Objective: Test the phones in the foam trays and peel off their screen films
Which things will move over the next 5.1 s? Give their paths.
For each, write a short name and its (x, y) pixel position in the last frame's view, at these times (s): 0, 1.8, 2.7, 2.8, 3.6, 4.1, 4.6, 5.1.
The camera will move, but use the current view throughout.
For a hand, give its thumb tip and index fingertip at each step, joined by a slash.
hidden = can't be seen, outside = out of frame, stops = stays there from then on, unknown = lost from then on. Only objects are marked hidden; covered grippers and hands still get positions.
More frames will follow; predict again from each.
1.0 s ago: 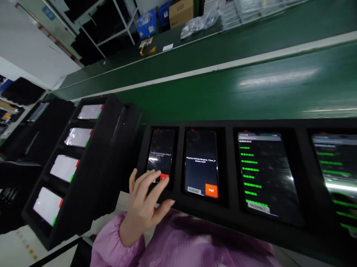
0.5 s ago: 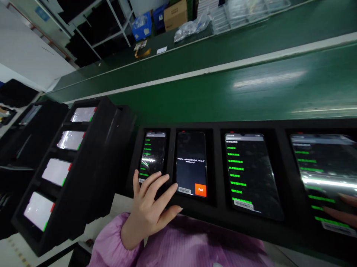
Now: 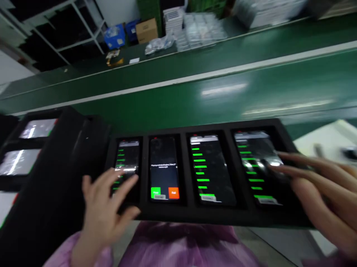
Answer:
black foam tray with four phones: (185, 172) (185, 172) (185, 172) (185, 172) (185, 172) (185, 172) (182, 112) (190, 97)
left hand: (138, 193)/(137, 170) (119, 164)/(122, 151) (152, 164)/(159, 150) (152, 165)/(159, 150) (168, 162)/(170, 146) (118, 181)/(113, 158) (130, 118)/(125, 117) (200, 146)/(195, 143)

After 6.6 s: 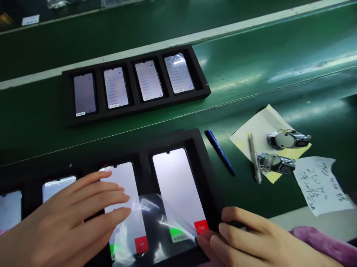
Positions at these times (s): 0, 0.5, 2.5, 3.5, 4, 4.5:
clear screen film with label: (167, 219) (161, 145) (200, 181) stops
clear screen film with label: (127, 200) (127, 200) (122, 213) (115, 181) (125, 201) (125, 201)
clear screen film with label: (59, 187) (59, 187) (59, 187) (59, 187) outside hidden
right hand: (225, 266)/(206, 254) (169, 133)/(171, 131) (102, 255)/(107, 257) (76, 220)/(88, 217) unknown

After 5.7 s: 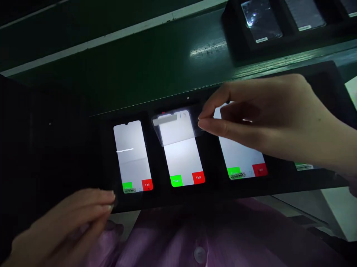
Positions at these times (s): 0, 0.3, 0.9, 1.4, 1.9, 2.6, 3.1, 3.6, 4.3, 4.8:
clear screen film with label: (176, 128) (180, 148) stops
clear screen film with label: (133, 157) (133, 157) (111, 161) (117, 139) (123, 119) (112, 145) (110, 171) (134, 163) stops

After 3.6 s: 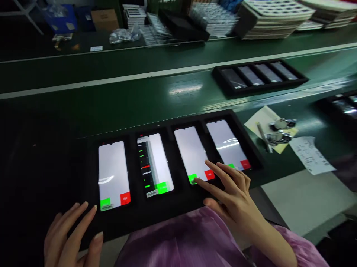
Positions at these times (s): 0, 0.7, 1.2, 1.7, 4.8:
left hand: (99, 229)/(90, 212) (157, 170)/(149, 154) (100, 179)/(95, 166) (147, 190)/(144, 171) (107, 200)/(98, 183)
right hand: (208, 193)/(199, 181) (220, 145)/(211, 139) unknown

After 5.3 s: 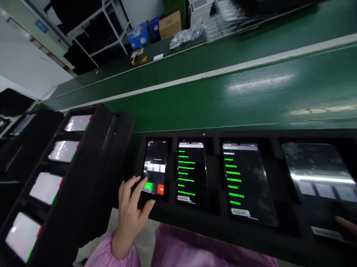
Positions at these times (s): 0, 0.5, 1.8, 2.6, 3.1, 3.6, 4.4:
left hand: (150, 196)/(146, 178) (148, 200)/(147, 184) (148, 199)/(149, 184) (178, 202)/(169, 177) (189, 210)/(184, 185) (186, 210)/(189, 190) (187, 211)/(190, 190)

